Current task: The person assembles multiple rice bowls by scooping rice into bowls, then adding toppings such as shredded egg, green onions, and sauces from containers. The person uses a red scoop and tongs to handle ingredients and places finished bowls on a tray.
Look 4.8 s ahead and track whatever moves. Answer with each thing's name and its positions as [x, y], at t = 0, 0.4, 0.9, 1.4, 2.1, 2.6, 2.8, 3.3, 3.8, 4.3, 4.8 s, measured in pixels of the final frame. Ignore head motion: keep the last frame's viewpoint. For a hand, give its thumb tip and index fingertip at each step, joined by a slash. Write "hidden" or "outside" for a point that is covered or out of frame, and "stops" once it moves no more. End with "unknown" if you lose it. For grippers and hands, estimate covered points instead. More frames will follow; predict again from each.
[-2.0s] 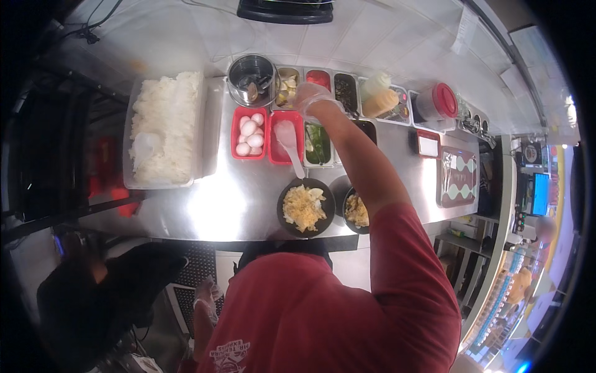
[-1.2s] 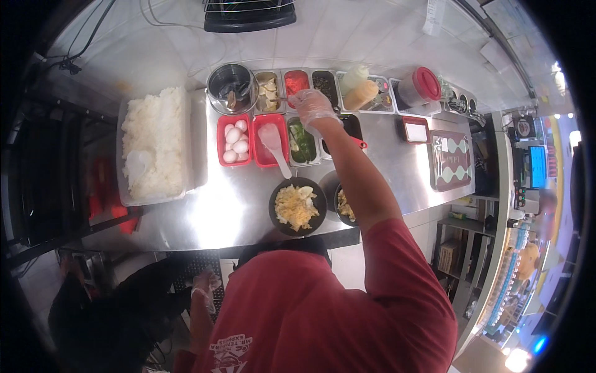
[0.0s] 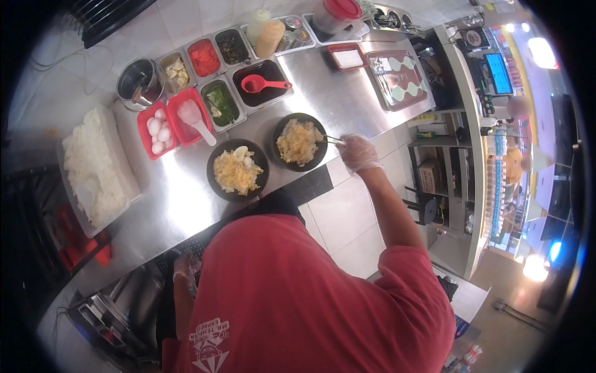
small metal tongs: [334, 141] [317, 106] [234, 91] [169, 88] stops
white mayonnaise squeeze bottle: [258, 24] [258, 24] [258, 24] [258, 24] [248, 14] [256, 130] [247, 139] [279, 141] [349, 161] [309, 133] [232, 176]
left hand: [187, 250]/[190, 250] [191, 259]/[193, 260] [199, 275]/[202, 275] [218, 271]/[220, 272] [224, 286]/[226, 283] [248, 145]/[236, 108] [255, 159]/[232, 118] [277, 112]/[274, 108] [345, 130]/[331, 124] [316, 165]/[286, 117] [253, 203]/[222, 168]
right hand: [339, 145]/[343, 143] [331, 111]/[338, 108] [178, 84]/[184, 84] [292, 22]/[297, 17] [242, 22]/[248, 12] [271, 151]/[272, 111] [304, 167]/[301, 143] [293, 142]/[268, 132] [358, 161]/[338, 147] [297, 163]/[297, 121] [229, 195]/[226, 151]

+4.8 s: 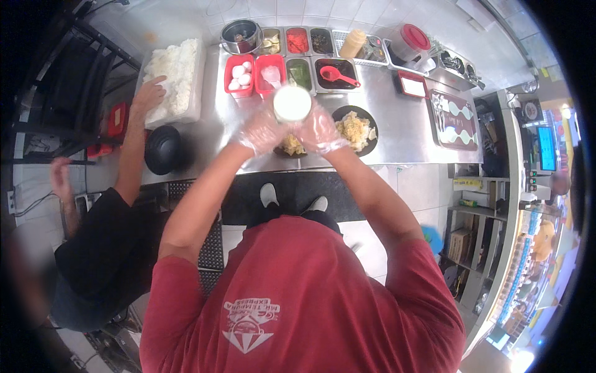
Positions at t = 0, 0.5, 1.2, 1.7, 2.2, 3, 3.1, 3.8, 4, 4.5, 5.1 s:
white mayonnaise squeeze bottle: [292, 105] [283, 117] [296, 103] [298, 126] [313, 116] [297, 122] [295, 126] [294, 98] [318, 94] [359, 121] [352, 103]
left hand: [301, 130]/[288, 95] [283, 127]/[286, 102] [289, 117]/[294, 95] [296, 134]/[302, 111] [308, 128]/[312, 105] [301, 134]/[307, 109] [296, 135]/[302, 110] [291, 111]/[295, 86] [315, 110]/[321, 80] [365, 129]/[370, 111] [360, 113]/[364, 99]
right hand: [282, 124]/[296, 89] [274, 128]/[284, 103] [285, 115]/[291, 98] [293, 129]/[301, 112] [304, 126]/[313, 110] [295, 132]/[306, 113] [290, 133]/[301, 114] [286, 110]/[296, 89] [308, 109]/[318, 87] [356, 127]/[364, 111] [353, 116]/[357, 101]

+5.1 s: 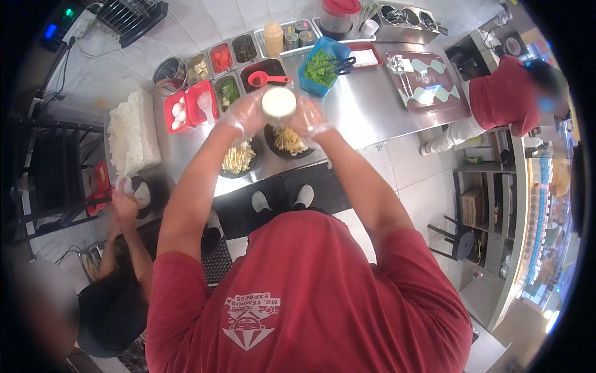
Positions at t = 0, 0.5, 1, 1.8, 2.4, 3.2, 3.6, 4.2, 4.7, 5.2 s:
white mayonnaise squeeze bottle: [278, 104] [300, 118] [310, 95] [302, 96] [305, 90] [302, 95] [230, 40] [254, 24] [259, 22] [259, 22]
black bowl of rice with toppings: [291, 136] [291, 136] [291, 136] [291, 136] [291, 136] [291, 136] [291, 136] [291, 136] [290, 137] [303, 132]
left hand: [281, 116]/[284, 97] [298, 128]/[301, 105] [308, 108]/[310, 87] [307, 114]/[307, 93] [298, 104]/[297, 73] [291, 127]/[282, 103] [238, 47]/[231, 45] [252, 39]/[250, 27] [195, 112]/[201, 105] [246, 136]/[270, 130]
right hand: [279, 119]/[282, 100] [295, 126]/[297, 109] [307, 109]/[310, 91] [302, 113]/[301, 93] [299, 109]/[300, 88] [316, 96]/[299, 96] [328, 129]/[317, 136] [317, 175]/[317, 171] [292, 160]/[294, 148] [320, 152]/[314, 148]

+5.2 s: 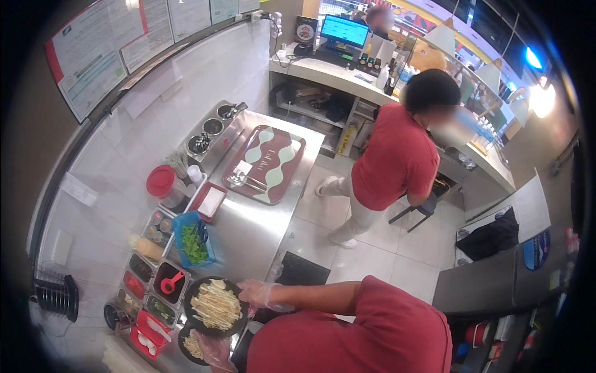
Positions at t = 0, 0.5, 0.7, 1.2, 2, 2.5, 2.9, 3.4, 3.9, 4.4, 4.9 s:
lemon wedge: [218, 284] [174, 304] [162, 318] [165, 349] [175, 353] [157, 332] [128, 282] [120, 273] [118, 274] [116, 276] [119, 283]
black bowl of rice with toppings: [216, 306] [176, 332] [161, 347] [166, 365] [172, 367] [156, 351] [129, 306] [121, 300] stops
small metal tongs: hidden hidden hidden hidden [154, 254] [151, 251] [125, 259] [125, 282] [115, 275] stops
pinch of dark seaweed flakes: hidden hidden hidden hidden hidden hidden [116, 265] [121, 295] [122, 289] stops
left hand: [194, 330]/[203, 313] [172, 359]/[174, 337] [176, 368]/[173, 349] outside outside outside/[177, 360] [144, 323]/[141, 307] [136, 316]/[131, 300] stops
right hand: [240, 302]/[236, 301] [199, 320]/[196, 316] [173, 320]/[181, 319] [162, 265]/[165, 261] [156, 255]/[160, 255] [150, 254]/[158, 251] [131, 260]/[134, 251] [129, 278]/[130, 270] [120, 273]/[121, 261] [128, 269]/[128, 256] [122, 267]/[123, 256]

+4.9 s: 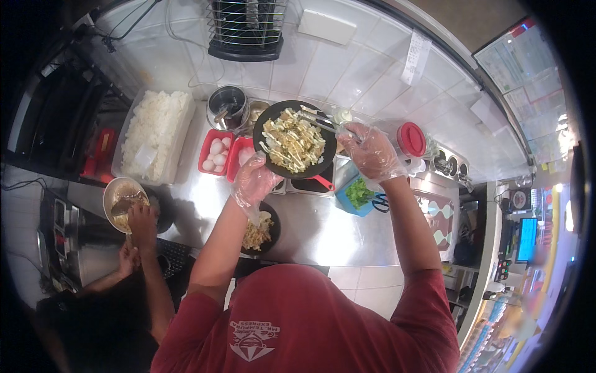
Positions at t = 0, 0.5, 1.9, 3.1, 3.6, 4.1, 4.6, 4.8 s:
lemon wedge: [291, 114] [279, 114] [304, 112] [273, 187] [340, 228] [335, 226] stops
black bowl of rice with toppings: [294, 140] [269, 142] [289, 139] [261, 215] [326, 242] [321, 241] stops
small metal tongs: [326, 122] [322, 132] [337, 130] [333, 128] [318, 131] [318, 141] [316, 142] [312, 138]
pinch of dark seaweed flakes: [298, 128] [271, 133] [292, 129] [266, 208] [330, 237] [324, 235] stops
left hand: [263, 158]/[279, 138] [236, 169]/[250, 151] [257, 157]/[274, 138] [237, 240]/[243, 218] [306, 256]/[306, 238] [282, 264]/[284, 253] [232, 257]/[236, 239] [241, 254]/[241, 238]
right hand: [344, 135]/[350, 129] [332, 140]/[337, 141] [354, 142]/[360, 135] [349, 152]/[343, 145] [325, 139]/[330, 144] [315, 140]/[326, 143] [312, 142]/[323, 144] [309, 138]/[318, 143]

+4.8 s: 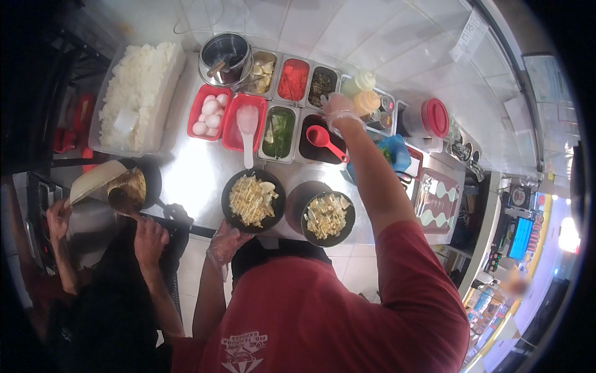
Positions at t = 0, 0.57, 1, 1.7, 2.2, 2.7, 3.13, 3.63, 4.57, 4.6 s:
black bowl of rice with toppings: [253, 200] [255, 202] [258, 197] [265, 194] [269, 196] [311, 116] [314, 110] [311, 110] [304, 110] [302, 112]
small metal tongs: [325, 99] [323, 94] [329, 91] [334, 101] [337, 90] [360, 104] [357, 115] [354, 82] [358, 107] [364, 98]
pinch of dark seaweed flakes: hidden hidden hidden hidden [323, 82] [330, 83] [324, 97] [312, 86] [302, 91] [301, 94]
left hand: [237, 230]/[237, 209] [242, 228]/[241, 208] [249, 224]/[246, 206] [244, 220]/[254, 204] [246, 220]/[255, 200] [282, 139]/[289, 116] [284, 134]/[292, 110] [280, 136]/[290, 107] [271, 136]/[282, 110] [269, 138]/[279, 113]
right hand: [322, 99]/[331, 105] [321, 92]/[330, 98] [327, 90]/[333, 95] [332, 102]/[337, 103] [344, 98]/[349, 100] [374, 120]/[375, 116] [371, 136]/[370, 127] [374, 104]/[379, 98] [382, 131]/[381, 119] [386, 127]/[384, 115]

